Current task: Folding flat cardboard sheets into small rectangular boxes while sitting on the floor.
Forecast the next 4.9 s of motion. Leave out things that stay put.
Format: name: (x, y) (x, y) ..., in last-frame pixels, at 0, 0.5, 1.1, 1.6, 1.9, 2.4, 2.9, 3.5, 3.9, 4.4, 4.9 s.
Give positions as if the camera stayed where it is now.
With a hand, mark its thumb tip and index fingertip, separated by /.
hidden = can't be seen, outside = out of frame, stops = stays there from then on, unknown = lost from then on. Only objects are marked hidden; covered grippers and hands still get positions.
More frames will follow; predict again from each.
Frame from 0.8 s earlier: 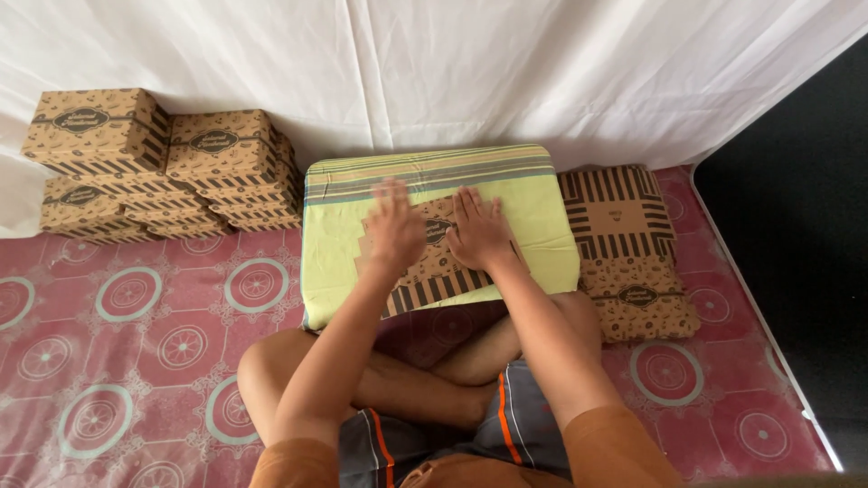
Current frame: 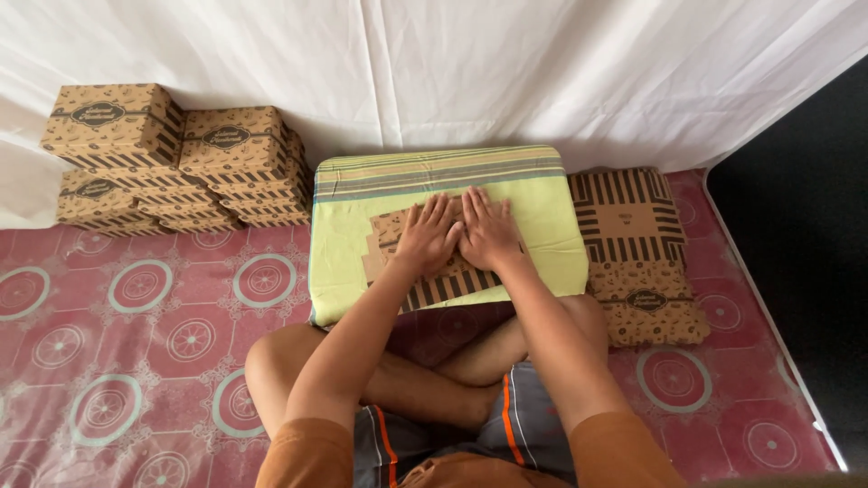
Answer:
printed brown cardboard box blank: (445, 252) (447, 254) (452, 256) (446, 222) (433, 214) (432, 251) (424, 243) (413, 228) (410, 225) stops
left hand: (464, 225)/(453, 202) (408, 275)/(376, 230) (413, 277)/(397, 247) (345, 179)/(346, 190) (295, 192)/(300, 214) (381, 321)/(373, 312) (368, 297)/(371, 295) (370, 317)/(343, 306) (375, 310)/(344, 293) (408, 300)/(406, 262) (432, 281)/(430, 254)
right hand: (459, 228)/(463, 196) (458, 226)/(465, 194) (510, 278)/(531, 232) (555, 258)/(551, 256) (578, 224)/(567, 217) (548, 258)/(559, 226) (538, 275)/(551, 241) (513, 288)/(532, 273) (507, 257)/(527, 241) (485, 261)/(475, 236) (430, 307)/(436, 262)

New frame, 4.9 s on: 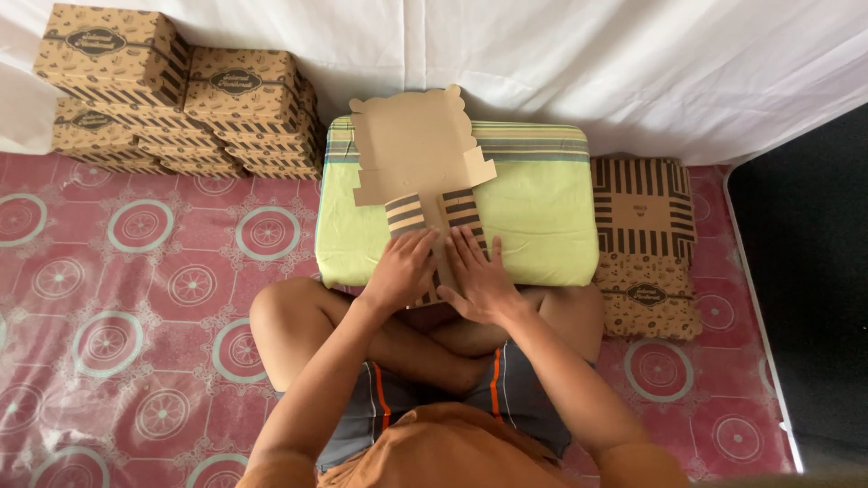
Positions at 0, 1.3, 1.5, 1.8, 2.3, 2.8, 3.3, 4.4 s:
left hand: (440, 260)/(441, 232) (452, 280)/(450, 221) (439, 297)/(429, 235) (398, 303)/(390, 311) (396, 277)/(388, 258) (425, 281)/(413, 242) (405, 301)/(412, 242) (397, 294)/(410, 243)
right hand: (436, 287)/(445, 240) (479, 274)/(495, 255) (462, 278)/(472, 269) (407, 293)/(420, 292) (419, 278)/(425, 240) (409, 297)/(415, 242) (410, 301)/(415, 233) (407, 285)/(416, 217)

